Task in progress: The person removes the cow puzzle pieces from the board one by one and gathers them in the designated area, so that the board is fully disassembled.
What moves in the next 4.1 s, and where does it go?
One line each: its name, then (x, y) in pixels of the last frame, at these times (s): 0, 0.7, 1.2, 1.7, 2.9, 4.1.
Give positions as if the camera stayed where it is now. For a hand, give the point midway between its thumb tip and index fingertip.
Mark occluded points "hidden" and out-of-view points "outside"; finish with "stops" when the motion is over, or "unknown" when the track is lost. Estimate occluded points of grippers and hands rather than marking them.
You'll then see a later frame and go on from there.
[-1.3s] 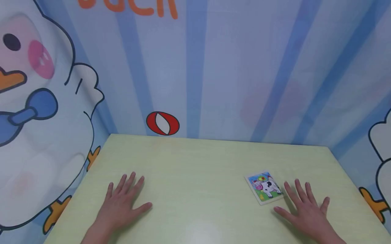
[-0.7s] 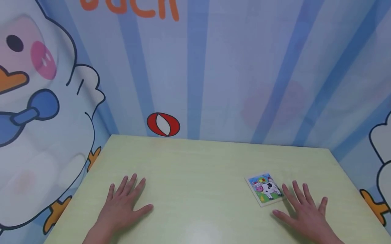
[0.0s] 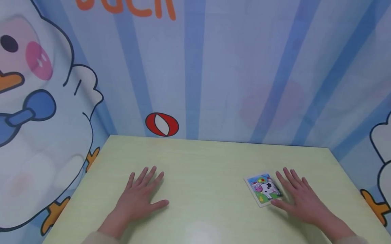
cow puzzle board: (264, 190) (262, 188) (260, 188) (256, 186) stops
left hand: (168, 182) (185, 182) unknown
right hand: (267, 182) (252, 182) (250, 182) (247, 181) (247, 181) (246, 187)

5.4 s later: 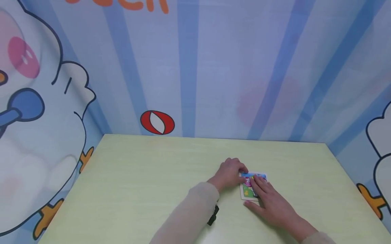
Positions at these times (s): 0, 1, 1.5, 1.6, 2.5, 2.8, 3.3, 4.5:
blue and pink puzzle piece: (246, 176) (245, 176) (245, 176) (246, 176) (246, 175) (246, 175) (246, 175) (219, 162)
left hand: (242, 172) (242, 173) (242, 172) (242, 172) (243, 171) (242, 169) (241, 170) (217, 157)

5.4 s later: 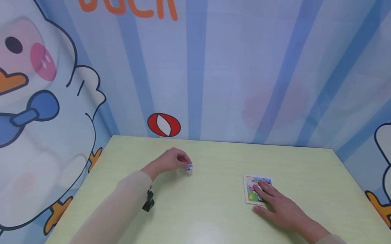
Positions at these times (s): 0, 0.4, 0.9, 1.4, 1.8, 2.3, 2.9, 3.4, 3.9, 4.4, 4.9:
blue and pink puzzle piece: (189, 168) (180, 171) stops
left hand: (190, 162) (182, 164) (180, 164) (180, 166) (180, 166) (181, 168) (181, 168) (196, 165) (217, 166) (233, 171) (243, 175)

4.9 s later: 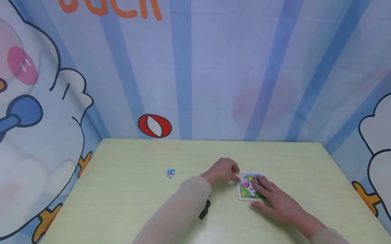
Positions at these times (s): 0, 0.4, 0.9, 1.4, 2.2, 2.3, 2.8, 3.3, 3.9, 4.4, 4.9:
blue and yellow puzzle piece: (250, 178) (250, 178) (250, 178) (250, 178) (251, 177) (251, 178) (251, 177) (252, 177) (252, 176) (250, 174) (240, 167)
left hand: (235, 172) (239, 173) (242, 174) (241, 174) (241, 176) (242, 176) (242, 175) (242, 174) (244, 170) (242, 168) (232, 162)

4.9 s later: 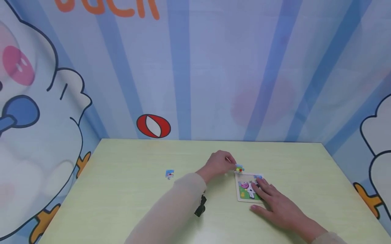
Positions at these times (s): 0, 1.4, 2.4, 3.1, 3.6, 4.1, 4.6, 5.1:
blue and yellow puzzle piece: (239, 168) (189, 170) (184, 174) stops
left hand: (232, 163) (186, 165) (180, 167) (182, 170) (181, 170) (181, 170) (187, 168) (207, 166)

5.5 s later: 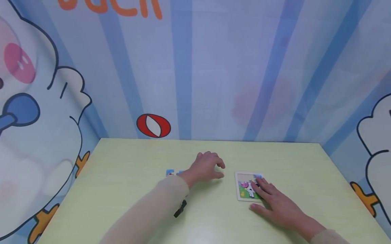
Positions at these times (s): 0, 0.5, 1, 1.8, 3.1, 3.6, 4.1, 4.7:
left hand: (221, 168) (235, 170) (245, 173) (249, 176) (250, 175) stops
right hand: (246, 188) (247, 191) (249, 194) stops

